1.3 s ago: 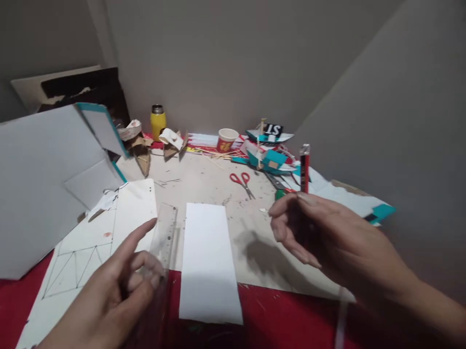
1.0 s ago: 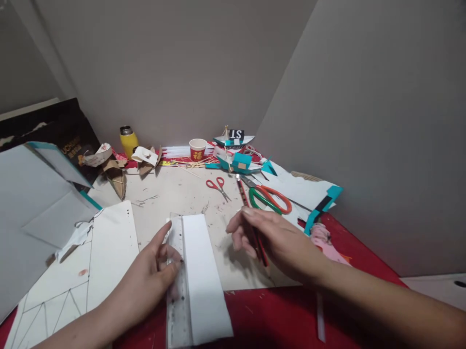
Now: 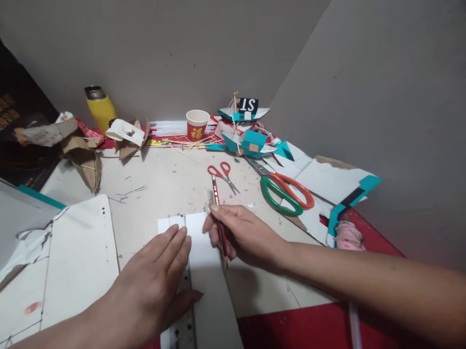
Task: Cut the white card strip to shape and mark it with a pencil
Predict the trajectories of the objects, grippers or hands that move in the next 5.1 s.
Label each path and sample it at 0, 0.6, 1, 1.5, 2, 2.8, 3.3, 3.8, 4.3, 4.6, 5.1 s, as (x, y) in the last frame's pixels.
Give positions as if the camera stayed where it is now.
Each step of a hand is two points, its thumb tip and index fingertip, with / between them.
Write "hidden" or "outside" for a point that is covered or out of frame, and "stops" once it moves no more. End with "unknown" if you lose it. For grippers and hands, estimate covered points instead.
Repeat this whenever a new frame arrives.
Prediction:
red pencil: (220, 223) (234, 219) (240, 244) (210, 108) (217, 154) (206, 177) (209, 177) (209, 180) (242, 219) (235, 233) (238, 241)
clear plastic ruler: (181, 286) (184, 288) (181, 287) (178, 292) (178, 293) (178, 290) (178, 293) (177, 299) (178, 302) (176, 304) (177, 300)
white card strip: (204, 281) (204, 283) (199, 283) (195, 297) stops
left hand: (189, 284)/(191, 243) (196, 297)/(189, 241) (193, 289)/(188, 241) (195, 288)/(186, 240) (195, 290)/(185, 241) (174, 275)/(189, 243) (177, 270)/(183, 231) stops
right hand: (207, 205)/(205, 231) (216, 210)/(215, 236) (223, 227)/(217, 255) (228, 83)/(191, 117) (213, 143)/(205, 154) (193, 173)/(188, 186) (189, 178)/(194, 185) (197, 172)/(197, 186) (202, 229)/(209, 233) (201, 241)/(205, 243) (200, 249)/(202, 255)

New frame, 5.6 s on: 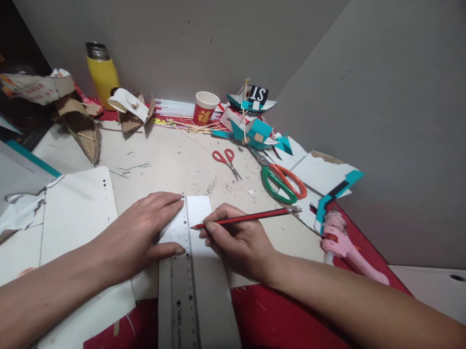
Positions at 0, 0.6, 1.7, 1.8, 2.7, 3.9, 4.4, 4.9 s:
red pencil: (246, 218) (246, 220) (250, 227) (250, 228) (254, 234) (255, 249) stops
clear plastic ruler: (181, 269) (181, 270) (182, 269) (182, 269) (182, 269) (180, 261) (157, 257) (158, 258)
left hand: (181, 244)/(188, 206) (180, 245)/(186, 207) (181, 245)/(187, 206) (181, 244)/(187, 206) (181, 243)/(188, 206) (189, 279)/(184, 205) (164, 273)/(170, 199) (160, 261)/(169, 201)
right hand: (206, 224)/(206, 230) (206, 227)/(205, 232) (205, 230)/(205, 234) (204, 230)/(205, 234) (208, 231)/(206, 237) (217, 220)/(205, 214) (216, 217)/(204, 213) (216, 216)/(204, 213)

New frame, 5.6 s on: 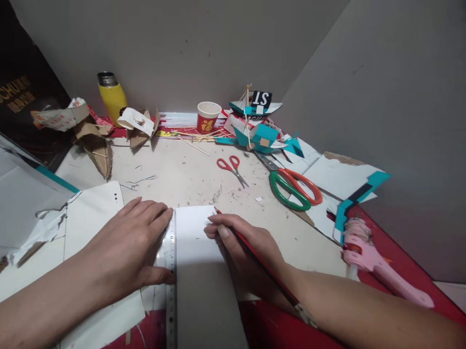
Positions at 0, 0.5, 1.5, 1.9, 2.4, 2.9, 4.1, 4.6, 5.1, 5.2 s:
red pencil: (261, 262) (260, 261) (263, 194) (231, 225) (230, 237) (229, 239) (230, 242) (231, 242) (231, 237) (232, 224)
clear plastic ruler: (165, 269) (166, 276) (167, 289) stops
right hand: (219, 228)/(208, 223) (219, 228)/(208, 223) (218, 198)/(203, 214) (187, 242)/(193, 240) (186, 245)/(189, 252) (187, 246)/(188, 252) (188, 246)/(190, 253) (188, 246)/(191, 254) (187, 244)/(192, 250) (189, 235)/(194, 240)

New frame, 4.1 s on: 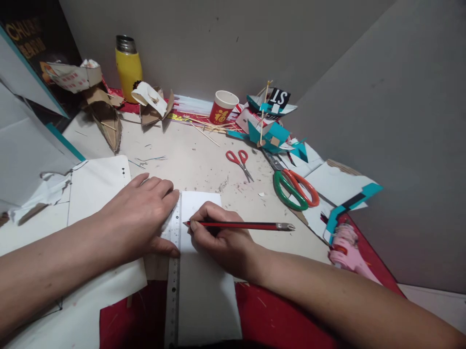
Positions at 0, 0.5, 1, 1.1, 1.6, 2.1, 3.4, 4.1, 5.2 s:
red pencil: (238, 225) (239, 225) (241, 220) (243, 208) (248, 195) (249, 188) (292, 190) (290, 196) (290, 206)
clear plastic ruler: (170, 262) (170, 262) (170, 262) (170, 263) (167, 263) (159, 257) (216, 250) (212, 249) (212, 253)
left hand: (175, 250)/(176, 203) (176, 251)/(176, 205) (175, 250)/(176, 203) (176, 252)/(179, 202) (174, 224)/(181, 191) (164, 175)/(164, 162) (209, 195)/(207, 191) (202, 226)/(207, 198) (207, 237)/(210, 198)
right hand: (194, 225)/(197, 232) (195, 225)/(197, 232) (195, 223)/(199, 228) (198, 215)/(203, 220) (210, 194)/(204, 199) (216, 184)/(209, 188) (257, 186)/(246, 190) (252, 190)/(238, 191) (242, 210)/(239, 208)

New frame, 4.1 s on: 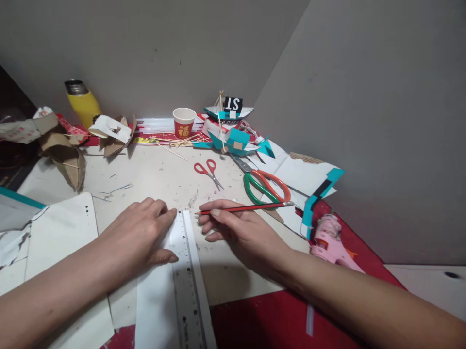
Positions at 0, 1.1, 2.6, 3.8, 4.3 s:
red pencil: (244, 208) (245, 219) (238, 233) (239, 239) (240, 238)
clear plastic ruler: (184, 276) (184, 281) (184, 287) stops
left hand: (173, 253)/(176, 221) (178, 264)/(179, 220) stops
right hand: (209, 209)/(200, 211) (202, 231)/(201, 229) (199, 242)/(200, 247) stops

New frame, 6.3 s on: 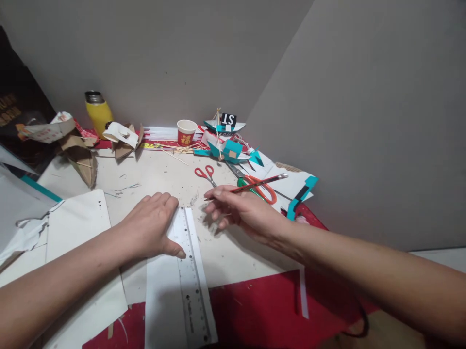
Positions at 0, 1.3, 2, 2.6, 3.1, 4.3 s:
red pencil: (245, 188) (269, 248) (241, 271) (246, 264) stops
clear plastic ruler: (188, 271) (209, 212) (184, 252) stops
white card strip: (176, 274) (183, 278) (190, 275) stops
left hand: (184, 253)/(177, 214) (153, 222)/(153, 220) (185, 304)/(183, 273) (181, 305)/(185, 283) unknown
right hand: (211, 195)/(207, 199) (239, 226)/(228, 211) (216, 256)/(199, 243) (225, 251)/(209, 241) (230, 250)/(211, 244) (228, 248)/(211, 243)

